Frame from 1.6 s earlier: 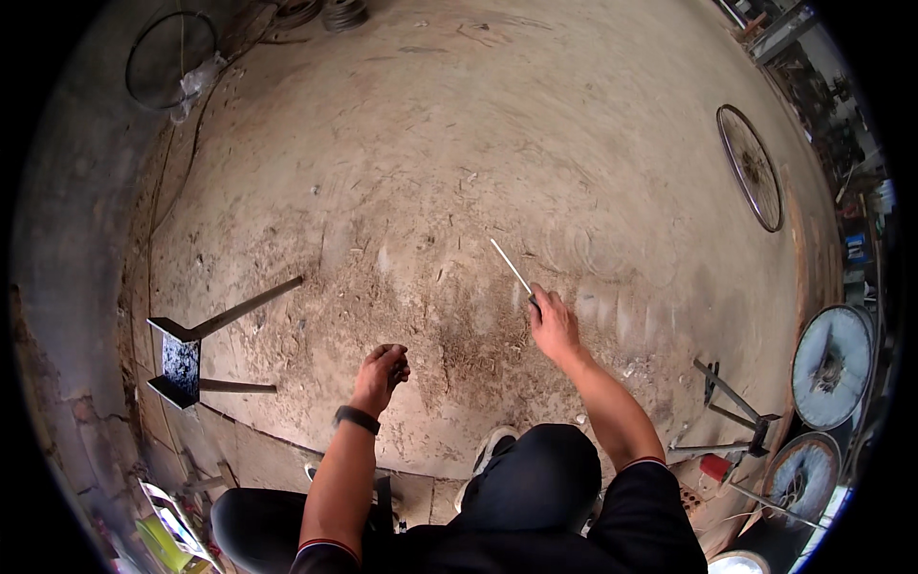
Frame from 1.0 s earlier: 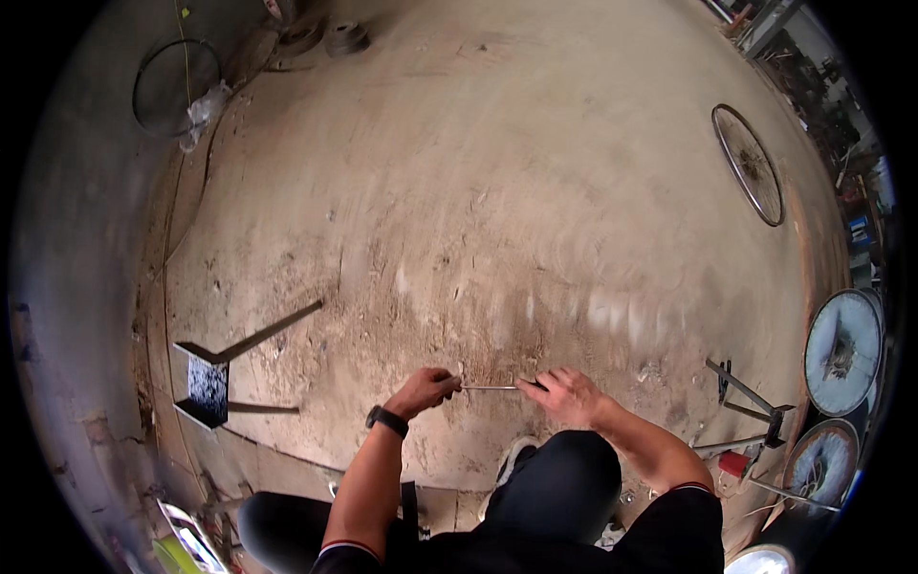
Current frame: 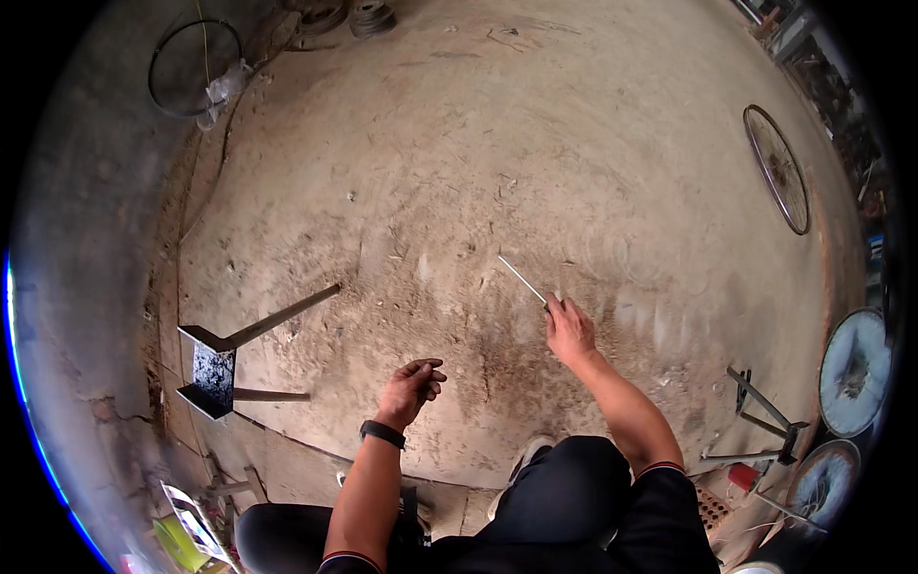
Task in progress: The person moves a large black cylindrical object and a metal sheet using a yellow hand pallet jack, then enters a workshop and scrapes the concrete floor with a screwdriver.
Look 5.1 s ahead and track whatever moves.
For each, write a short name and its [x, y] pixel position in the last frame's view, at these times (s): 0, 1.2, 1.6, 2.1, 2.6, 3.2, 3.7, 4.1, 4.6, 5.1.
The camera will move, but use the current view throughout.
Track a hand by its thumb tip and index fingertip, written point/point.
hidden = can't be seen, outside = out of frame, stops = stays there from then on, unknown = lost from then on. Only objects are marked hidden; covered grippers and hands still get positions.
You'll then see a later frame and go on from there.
screwdriver with black and yellow handle: [532, 288] [532, 344] [476, 261] [462, 242] [480, 271] [524, 364] [452, 296] [421, 307] [426, 304] [456, 319]
handful of small dark metal pieces: [426, 385] [456, 367] [425, 376] [424, 389] [438, 380] [482, 375] [427, 373] [420, 388] [417, 387] [418, 370]
left hand: [427, 365]/[438, 362] [463, 352]/[468, 361] [420, 357]/[433, 355] [417, 370]/[428, 366] [428, 361]/[441, 362] [484, 350]/[490, 370] [413, 353]/[429, 362] [408, 371]/[421, 364] [404, 367]/[418, 368] [392, 349]/[420, 350]
right hand: [550, 316]/[551, 295] [572, 350]/[554, 337] [505, 277]/[496, 258] [489, 261]/[481, 243] [510, 291]/[502, 271] [563, 367]/[540, 355] [492, 306]/[476, 290] [458, 313]/[439, 297] [465, 311]/[447, 294] [497, 324]/[476, 309]

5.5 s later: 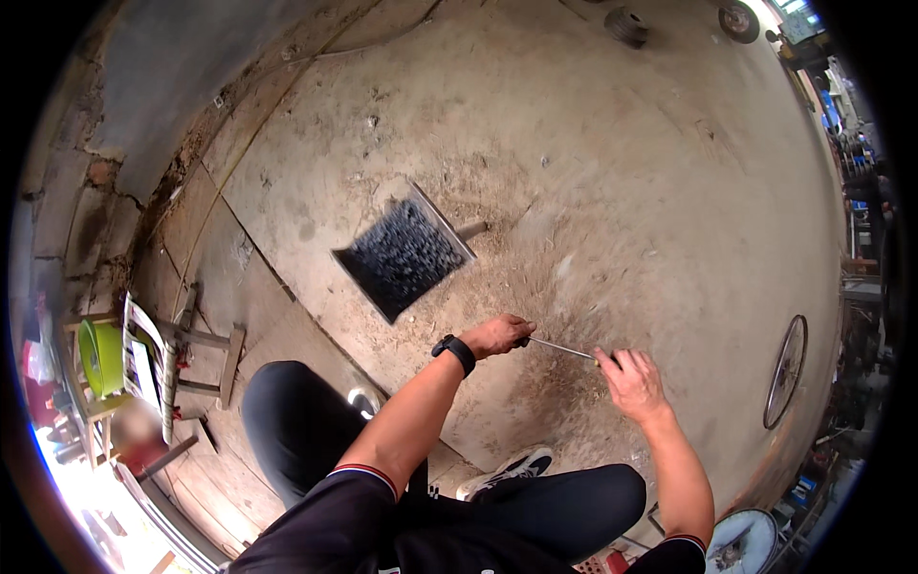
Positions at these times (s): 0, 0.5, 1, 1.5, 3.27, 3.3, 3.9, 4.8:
screwdriver with black and yellow handle: [574, 352] [600, 267] [581, 221] [591, 244] [603, 268] [604, 270] [600, 301] [635, 289]
handful of small dark metal pieces: [521, 340] [495, 335] [464, 338] [496, 311] [490, 304] [490, 304] [515, 299] [498, 306]
left hand: [533, 328]/[520, 344] [511, 321]/[516, 329] [476, 315]/[484, 324] [506, 291]/[509, 303] [497, 281]/[501, 292] [496, 282]/[501, 292] [526, 281]/[530, 286] [510, 286]/[502, 303]
right hand: [610, 373]/[600, 352] [613, 293]/[618, 278] [588, 250]/[595, 235] [595, 270]/[604, 256] [607, 297]/[616, 284] [608, 297]/[617, 283] [604, 330]/[612, 317] [634, 313]/[643, 304]

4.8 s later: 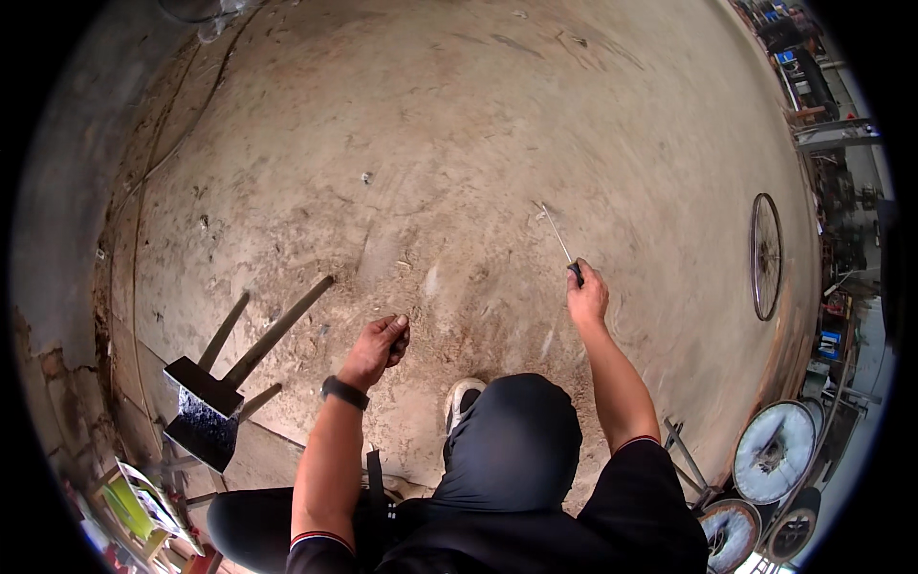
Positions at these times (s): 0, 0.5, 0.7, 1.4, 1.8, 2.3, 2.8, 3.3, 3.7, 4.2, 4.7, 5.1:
screwdriver with black and yellow handle: [565, 248] [539, 294] [538, 312] [581, 362] [577, 338] [547, 202] [511, 180] [475, 312] [547, 285] [515, 169] [363, 194] [332, 197]
handful of small dark metal pieces: [399, 342] [411, 347] [422, 342] [427, 355] [405, 351] [395, 366] [396, 364] [397, 310] [431, 335] [401, 365] [438, 361] hidden
left hand: [404, 316]/[403, 335] [423, 323]/[430, 331] [430, 321]/[438, 327] [445, 340]/[440, 352] [422, 331]/[428, 338] [405, 344]/[416, 345] [398, 344]/[410, 339] [393, 284]/[417, 297] [441, 319]/[447, 326] [408, 339]/[421, 333] [441, 338]/[454, 337] [437, 351]/[452, 350]
right hand: [573, 275]/[580, 261] [557, 323]/[561, 304] [554, 339]/[559, 321] [579, 374]/[584, 356] [584, 365]/[592, 351] [549, 224]/[557, 216] [519, 203]/[528, 190] [510, 321]/[506, 302] [555, 290]/[550, 274] [530, 191]/[533, 183] [394, 204]/[392, 186] [360, 203]/[357, 188]

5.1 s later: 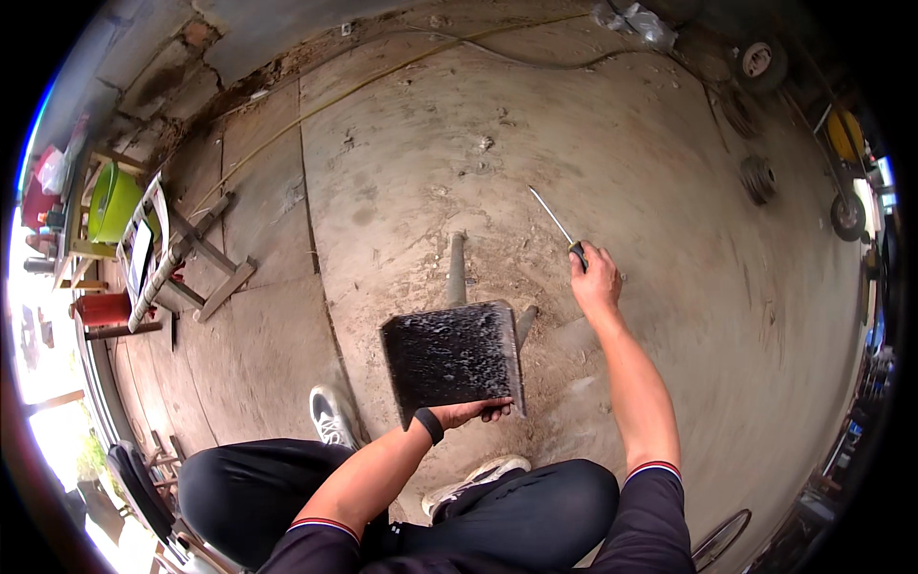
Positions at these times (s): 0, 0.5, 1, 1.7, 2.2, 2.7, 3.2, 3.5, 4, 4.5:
screwdriver with black and yellow handle: [562, 230] [508, 243] [566, 300] [592, 406] [593, 356] [525, 252] [534, 259] [617, 390] [543, 492] [595, 456]
handful of small dark metal pieces: hidden hidden hidden [486, 389] [479, 384] [494, 405] [515, 391] [527, 381] [488, 446] [481, 384]
left hand: [509, 398]/[514, 407] [511, 393]/[520, 392] [504, 363]/[520, 381] [507, 378]/[500, 394] [497, 367]/[502, 378] [515, 386]/[517, 400] [501, 383]/[507, 396] [534, 358]/[546, 375] [516, 459]/[502, 464] [506, 383]/[506, 392]
right hand: [575, 257]/[582, 245] [536, 265]/[538, 246] [588, 328]/[594, 308] [600, 418]/[603, 401] [603, 383]/[611, 368] [554, 282]/[558, 263] [561, 288]/[565, 270] [617, 407]/[626, 391] [564, 519]/[576, 505] [584, 481]/[591, 480]

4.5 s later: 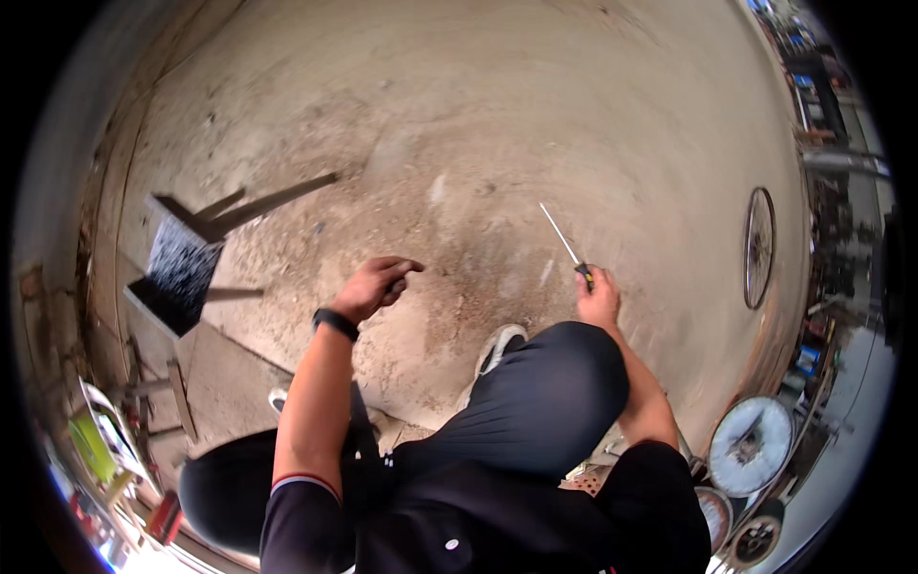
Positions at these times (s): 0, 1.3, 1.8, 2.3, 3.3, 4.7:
screwdriver with black and yellow handle: [568, 247] [596, 226] [562, 300] [549, 359] [560, 333] [510, 346]
handful of small dark metal pieces: [393, 287] [415, 276] [483, 242] [446, 301] [441, 295] [415, 295]
left hand: [409, 266]/[421, 271] [424, 251]/[434, 269] [492, 217]/[495, 249] [466, 300]/[453, 311] [464, 282]/[462, 297] [441, 284]/[438, 299]
right hand: [581, 276]/[588, 269] [590, 246]/[593, 248] [565, 319]/[573, 309] [545, 367]/[555, 356] [557, 358]/[566, 353] [521, 372]/[532, 361]

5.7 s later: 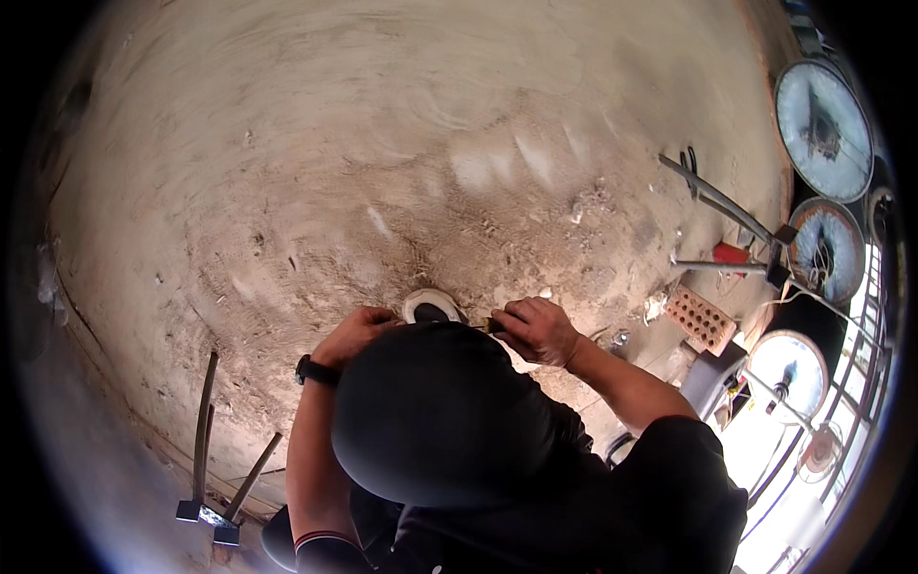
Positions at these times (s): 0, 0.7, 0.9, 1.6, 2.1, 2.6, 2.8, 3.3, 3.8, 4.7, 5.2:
screwdriver with black and yellow handle: [493, 326] [596, 242] [591, 216] [563, 261] [476, 295] [524, 116] [486, 44] [499, 14] [500, 25] [477, 30] [525, 8]
handful of small dark metal pieces: hidden hidden hidden [361, 317] [398, 291] [340, 301] [311, 315] [225, 310] [146, 184] [355, 24] [376, 31]
left hand: [401, 321]/[402, 332] [352, 305]/[364, 305] [349, 305]/[361, 306] [365, 289]/[378, 296] [407, 255]/[416, 280] [349, 275]/[361, 286] [309, 286]/[326, 286] [211, 280]/[230, 270] [142, 137]/[166, 139] [391, 1]/[369, 30] [401, 14]/[415, 33]
right hand: [504, 336]/[500, 314] [593, 254]/[600, 256] [589, 239]/[596, 242] [564, 287]/[574, 277] [506, 310]/[508, 290] [523, 131]/[529, 118] [496, 74]/[505, 68] [500, 37]/[511, 37] [513, 59]/[523, 52] [547, 67]/[536, 19] [529, 41]/[541, 29]

